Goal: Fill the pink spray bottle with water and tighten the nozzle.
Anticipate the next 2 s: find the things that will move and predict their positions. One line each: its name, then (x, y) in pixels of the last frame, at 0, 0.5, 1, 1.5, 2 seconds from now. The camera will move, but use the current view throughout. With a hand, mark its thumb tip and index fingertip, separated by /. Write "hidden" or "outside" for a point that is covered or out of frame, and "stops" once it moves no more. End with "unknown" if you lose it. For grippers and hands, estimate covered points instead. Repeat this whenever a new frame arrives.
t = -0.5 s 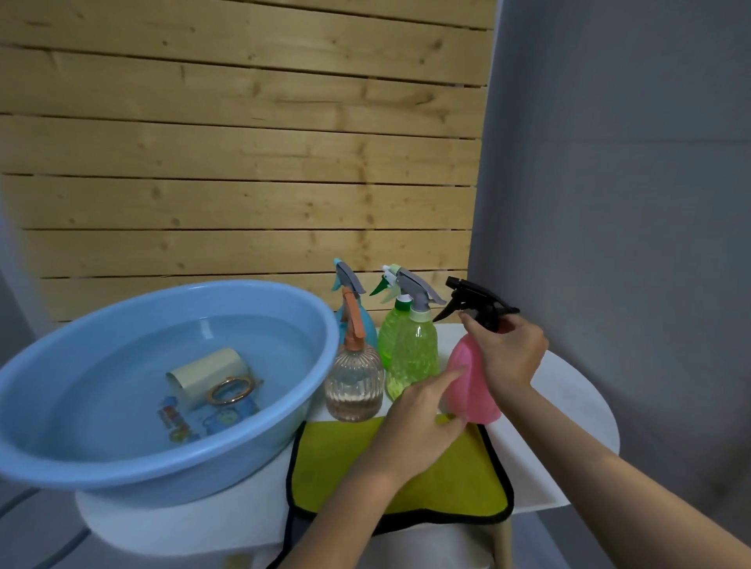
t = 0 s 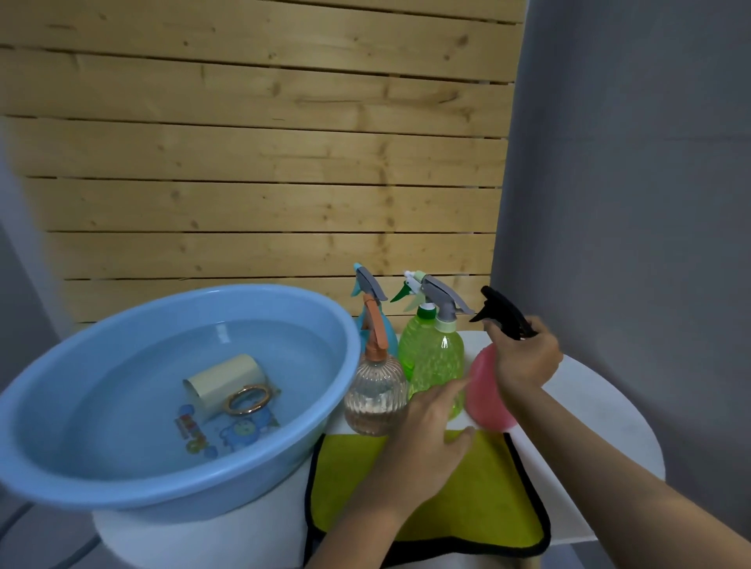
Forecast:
left hand: (479, 420)/(477, 366) (466, 391)/(461, 337) (337, 318)/(322, 250) (154, 337)/(114, 266) (136, 341)/(84, 272)
right hand: (486, 317)/(504, 325) (481, 334)/(524, 310) (404, 285)/(416, 214) (232, 282)/(237, 204) (199, 343)/(232, 275)

